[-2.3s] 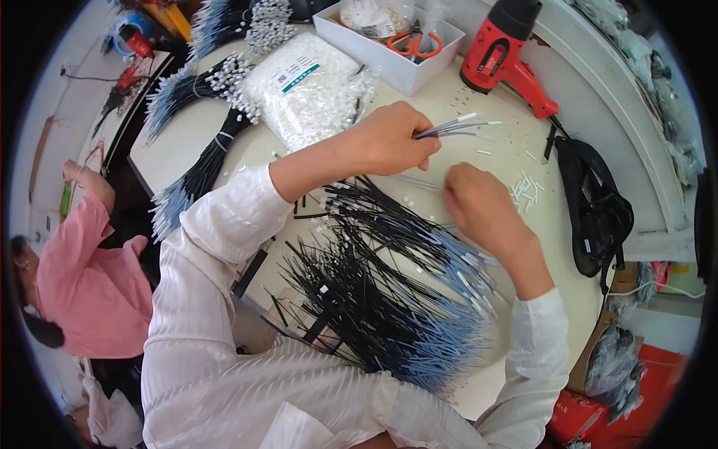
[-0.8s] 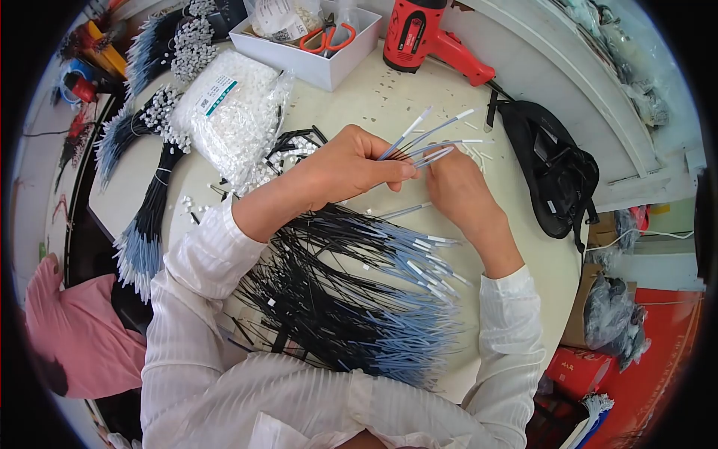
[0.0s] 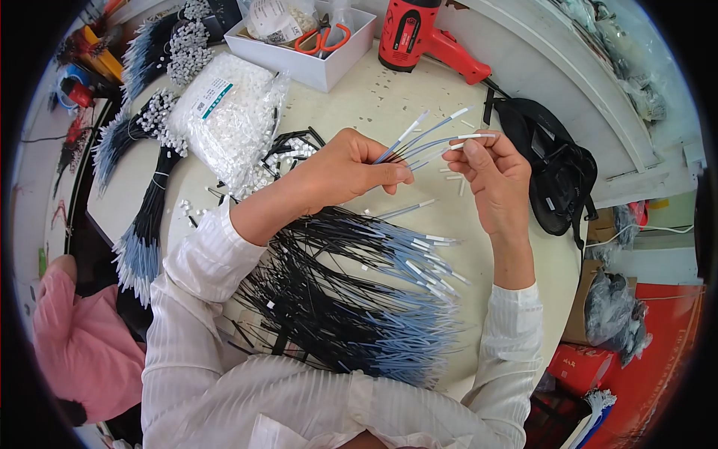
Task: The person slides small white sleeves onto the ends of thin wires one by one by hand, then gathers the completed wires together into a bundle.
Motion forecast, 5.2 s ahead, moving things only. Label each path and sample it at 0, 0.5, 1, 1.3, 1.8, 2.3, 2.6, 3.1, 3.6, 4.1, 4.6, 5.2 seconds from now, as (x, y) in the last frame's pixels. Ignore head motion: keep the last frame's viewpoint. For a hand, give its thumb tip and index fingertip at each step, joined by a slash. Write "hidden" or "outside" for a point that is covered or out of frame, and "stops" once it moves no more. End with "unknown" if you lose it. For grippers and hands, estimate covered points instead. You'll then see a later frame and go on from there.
bundle of black and blue wires with white sleeves: (379, 162) (381, 166) (381, 178) (381, 178) (390, 152) (389, 153) (352, 110) (300, 81) (311, 134) (333, 156) (362, 172) (356, 160)
left hand: (412, 177)/(397, 191) (409, 180)/(396, 195) (408, 189)/(398, 200) (408, 192)/(403, 198) (420, 153)/(428, 158) (426, 135)/(424, 140) (416, 122)/(400, 140) (353, 85)/(341, 102) (352, 142)/(320, 153) (366, 166)/(351, 168) (392, 186)/(374, 193) (406, 173)/(394, 185)
right hand: (471, 141)/(465, 139) (464, 152)/(459, 146) (444, 168)/(440, 161) (434, 174)/(431, 168) (474, 149)/(467, 138) (484, 135)/(462, 121) (435, 175)/(432, 149) (413, 221)/(423, 216) (400, 238)/(407, 229) (395, 237)/(395, 218) (444, 201)/(446, 198) (463, 189)/(469, 186)

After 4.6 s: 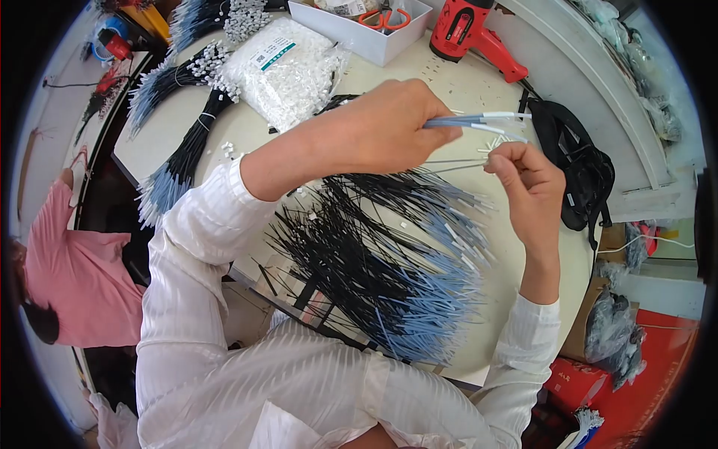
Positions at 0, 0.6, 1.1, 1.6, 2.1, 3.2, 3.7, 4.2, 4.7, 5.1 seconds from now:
bundle of black and blue wires with white sleeves: (426, 123) (422, 113) (426, 125) (433, 139) (435, 146) (433, 148) (434, 151) (427, 122) (410, 93) (449, 167)
left hand: (452, 137)/(432, 145) (464, 129)/(450, 141) (467, 138)/(465, 143) (472, 155)/(466, 160) (471, 157)/(466, 166) (466, 165)/(456, 171) (465, 166)/(457, 173) (463, 139)/(455, 149) (460, 104)/(448, 117) (459, 175)/(466, 166)
right hand: (491, 161)/(492, 160) (498, 169)/(503, 168) (503, 178)/(502, 177) (531, 138)/(520, 139) (497, 155)/(495, 151) (490, 168)/(490, 161) (480, 169)/(481, 158) (458, 186)/(464, 169) (462, 197)/(468, 192) (475, 181)/(476, 177)

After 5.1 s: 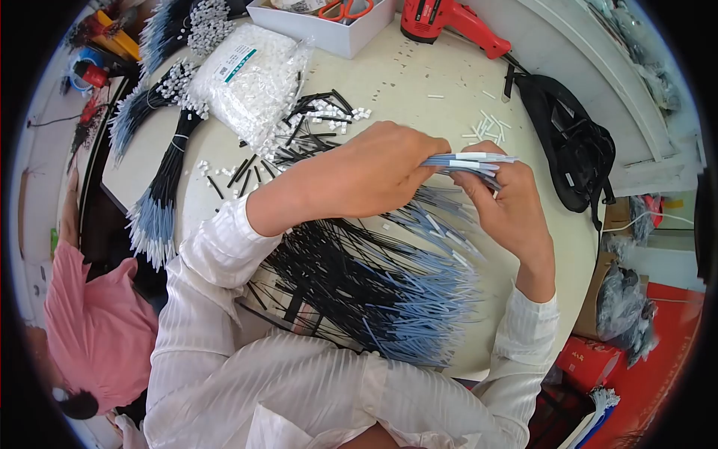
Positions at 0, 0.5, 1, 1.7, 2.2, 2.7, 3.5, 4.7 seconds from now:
bundle of black and blue wires with white sleeves: (424, 163) (393, 108) (412, 134) (391, 107) (422, 148) (409, 136) (392, 108) (423, 163)
left hand: (435, 171)/(444, 158) (435, 112)/(430, 128) (440, 137)/(422, 139) (439, 110)/(423, 126) (446, 153)/(423, 151) (445, 146)/(424, 149) (433, 111)/(427, 122) (444, 167)/(429, 164)
right hand: (455, 175)/(457, 169) (468, 193)/(477, 157) (451, 183)/(456, 180) (455, 207)/(461, 184) (466, 176)/(471, 172) (462, 201)/(469, 197) (455, 204)/(463, 200) (462, 202)/(468, 201)

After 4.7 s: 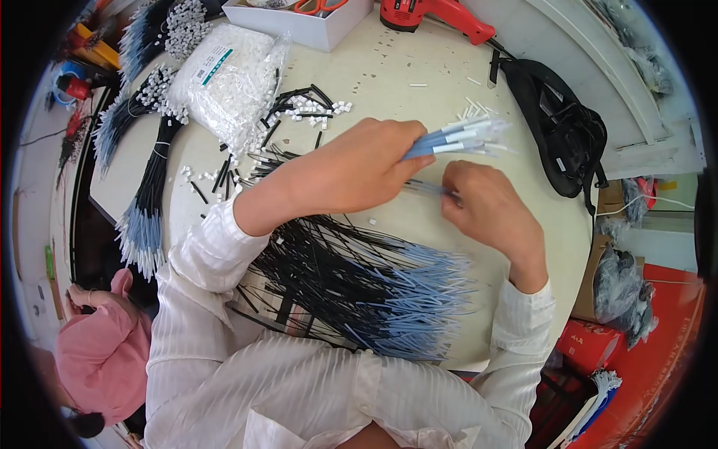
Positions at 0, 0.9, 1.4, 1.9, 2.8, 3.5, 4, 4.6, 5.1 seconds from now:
bundle of black and blue wires with white sleeves: (406, 155) (303, 29) (251, 84) (67, 140) (108, 99) (104, 102) (130, 84) (90, 164) (115, 314)
pile of black wires with blue ends: (359, 283) (359, 283) (359, 283) (359, 283) (359, 283) (359, 283) (359, 283) (359, 283) (335, 279)
heap of small white sleeves: (476, 113) (476, 113) (476, 113) (476, 113) hidden (376, 121) (344, 122) (344, 122) hidden
left hand: (428, 158)/(413, 156) (356, 10)/(352, 35) outside/(240, 4) unknown
right hand: (450, 193)/(456, 192) (377, 260)/(398, 192) (348, 312)/(391, 229) (366, 273)/(398, 215) (371, 89)/(382, 65) (392, 158)/(405, 104) (364, 99)/(362, 80) (356, 189)/(355, 182) (328, 372)/(320, 315)

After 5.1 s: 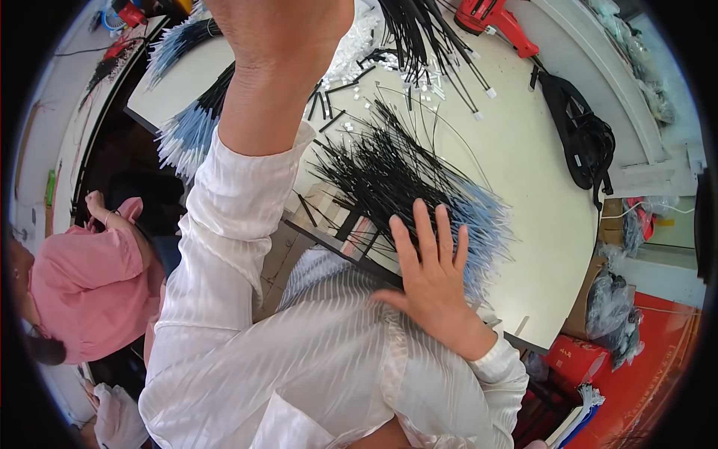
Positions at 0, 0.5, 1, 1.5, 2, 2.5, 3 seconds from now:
bundle of black and blue wires with white sleeves: (409, 22) (396, 19) (371, 10) (251, 9) (174, 26) (153, 77) (191, 92)
pile of black wires with blue ends: (409, 196) (432, 160) (457, 129) stops
short black tube pieces: (325, 110) (325, 110) (325, 110) (325, 110) (325, 110) (369, 88) (401, 69)
right hand: (378, 300)/(400, 220) (438, 199)/(437, 156) (464, 160)/(471, 122) (299, 244)/(291, 182) (262, 174)/(261, 132) (297, 110)/(304, 80) (380, 170)/(387, 109)

